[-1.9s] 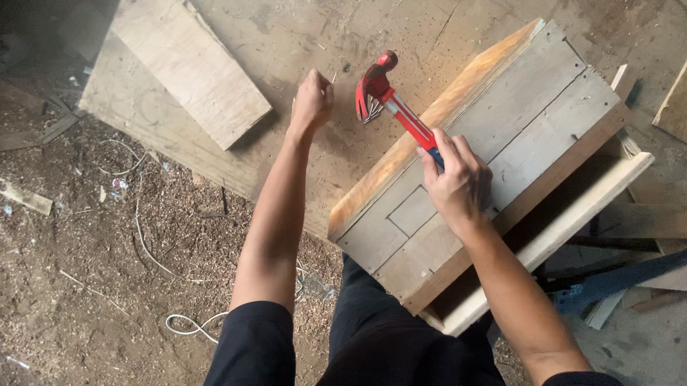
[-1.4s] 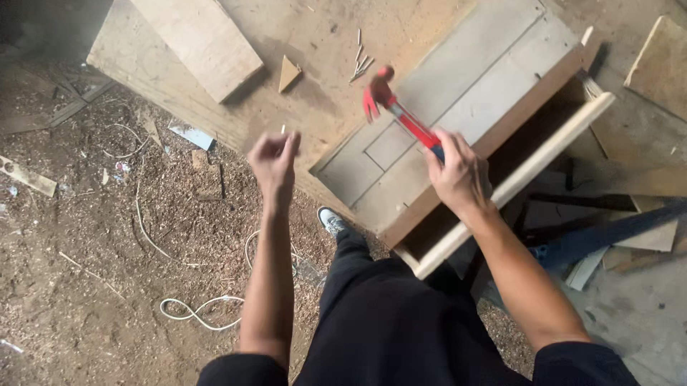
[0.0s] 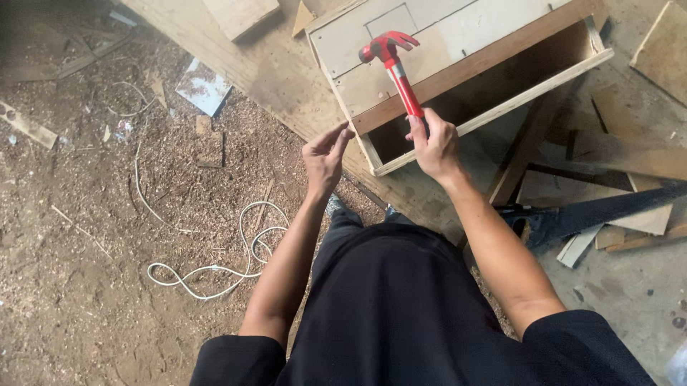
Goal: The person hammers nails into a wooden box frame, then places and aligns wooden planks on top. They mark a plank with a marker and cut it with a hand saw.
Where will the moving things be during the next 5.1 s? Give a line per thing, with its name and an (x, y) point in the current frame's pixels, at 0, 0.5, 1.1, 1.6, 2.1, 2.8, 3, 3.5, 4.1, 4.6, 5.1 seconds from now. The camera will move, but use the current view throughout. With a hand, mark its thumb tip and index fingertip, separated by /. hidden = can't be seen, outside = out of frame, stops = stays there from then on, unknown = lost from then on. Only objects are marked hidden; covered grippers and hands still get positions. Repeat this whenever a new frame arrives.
red claw hammer: (400, 79) (403, 77) (399, 75) (400, 73) (399, 87) (405, 102) (406, 109) (411, 123) (414, 123) (406, 132) (403, 132)
small metal nail: (350, 127) (352, 124) (356, 128) (360, 121) stops
left hand: (346, 134)/(346, 124) (356, 130)/(360, 123) (355, 132)/(358, 125) (359, 126)/(360, 121) (363, 127)/(363, 121) stops
right hand: (411, 116)/(410, 118) (410, 114)/(411, 118) (409, 108)/(407, 114) (410, 107)/(410, 112) (419, 121)/(417, 120) (429, 130)/(430, 126) (432, 134)/(433, 126) (442, 144)/(440, 135) (441, 144)/(442, 130) (435, 154)/(435, 143) (430, 156)/(429, 145)

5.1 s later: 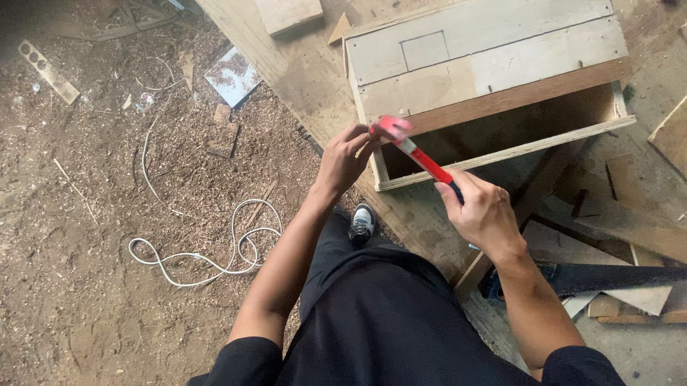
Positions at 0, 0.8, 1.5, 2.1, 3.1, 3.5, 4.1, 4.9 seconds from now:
red claw hammer: (416, 153) (440, 136) (437, 147) (436, 139) (410, 163) (444, 140) (445, 139) (413, 152)
left hand: (377, 142)/(379, 137) (372, 145)/(374, 148) (382, 162)/(364, 132) stops
right hand: (439, 184)/(440, 174) (464, 175)/(467, 164) (461, 181)/(467, 170) (458, 177)/(465, 169) (436, 196)/(443, 183) (458, 181)/(463, 171) (462, 177)/(469, 167) (436, 186)/(451, 182)

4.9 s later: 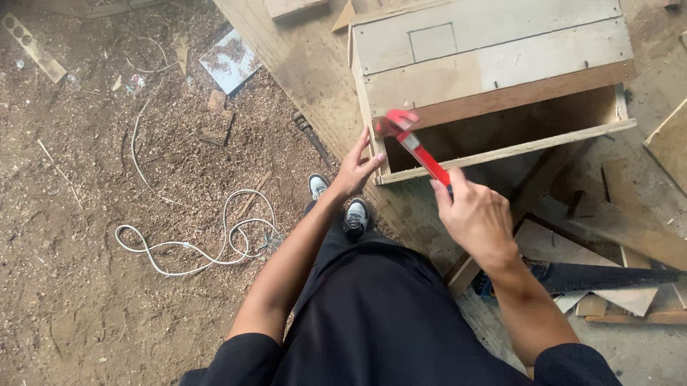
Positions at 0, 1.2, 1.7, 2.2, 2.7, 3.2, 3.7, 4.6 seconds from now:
red claw hammer: (414, 148) (414, 147) (410, 150) (430, 146) (463, 130) (447, 131) (432, 140) (419, 145)
left hand: (382, 154)/(364, 124) (381, 156)/(363, 126) (381, 157)/(364, 126) (388, 169)/(366, 127) (386, 166)/(364, 129) stops
right hand: (436, 182)/(450, 179) (436, 184)/(450, 180) (430, 180)/(442, 174) (442, 177)/(453, 177) (468, 168)/(472, 168) (461, 171)/(470, 165) (447, 177)/(453, 179) (433, 174)/(446, 176)

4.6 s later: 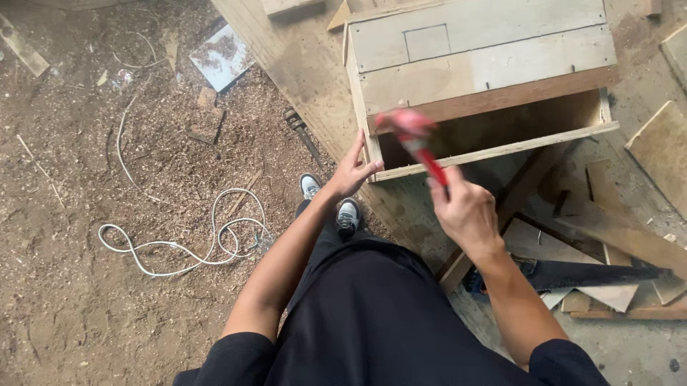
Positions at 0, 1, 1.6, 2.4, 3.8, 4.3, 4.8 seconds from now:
red claw hammer: (418, 147) (438, 135) (449, 130) (453, 141) (436, 144) (449, 130) (418, 140)
right hand: (432, 177)/(444, 178) (447, 172)/(457, 165) (460, 170)/(468, 163) (455, 176)/(464, 169) (442, 173)/(448, 170) (457, 169)/(463, 161) (433, 173)/(442, 167)

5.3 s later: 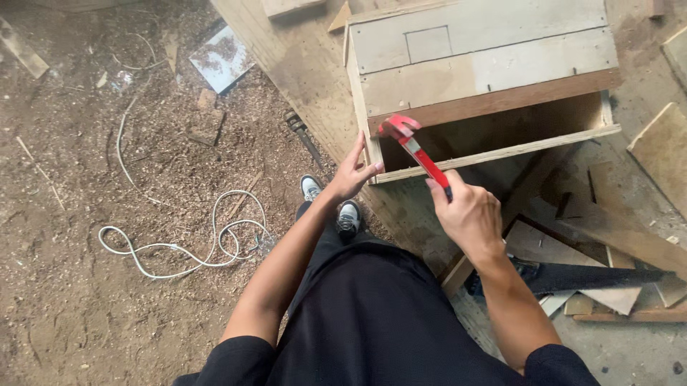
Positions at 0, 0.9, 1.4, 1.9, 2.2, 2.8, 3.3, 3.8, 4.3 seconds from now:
red claw hammer: (414, 150) (427, 136) (414, 146) (404, 149) (415, 137) (404, 145) (405, 146) (437, 130) (416, 133)
right hand: (430, 182)/(441, 182) (442, 174)/(451, 178) (430, 178)/(440, 169) (420, 179)/(431, 166) (430, 172)/(439, 171) (420, 176)/(429, 170) (420, 176)/(431, 170) (445, 165)/(451, 158) (434, 171)/(446, 169)

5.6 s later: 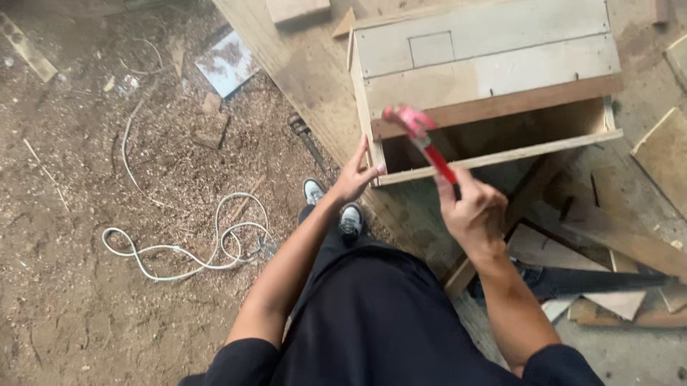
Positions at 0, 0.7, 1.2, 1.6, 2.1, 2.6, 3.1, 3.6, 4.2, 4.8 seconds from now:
red claw hammer: (424, 144) (412, 148) (403, 152) (440, 139) (403, 149) (409, 151) (436, 129) (399, 146) (435, 143) (446, 156)
left hand: (381, 164)/(364, 128) (381, 162)/(361, 129) (381, 163)/(361, 129) (382, 164)/(360, 129) (379, 164)/(360, 130) (380, 163)/(362, 129) (377, 162)/(358, 128) (375, 163)/(357, 128) (371, 121)/(350, 90) (377, 118)/(369, 60)
right hand: (438, 172)/(446, 169) (428, 175)/(436, 166) (419, 182)/(428, 173) (449, 177)/(456, 169) (420, 179)/(430, 172) (420, 180)/(434, 173) (445, 165)/(453, 159) (413, 175)/(420, 170) (435, 172)/(430, 180) (436, 181)/(427, 190)

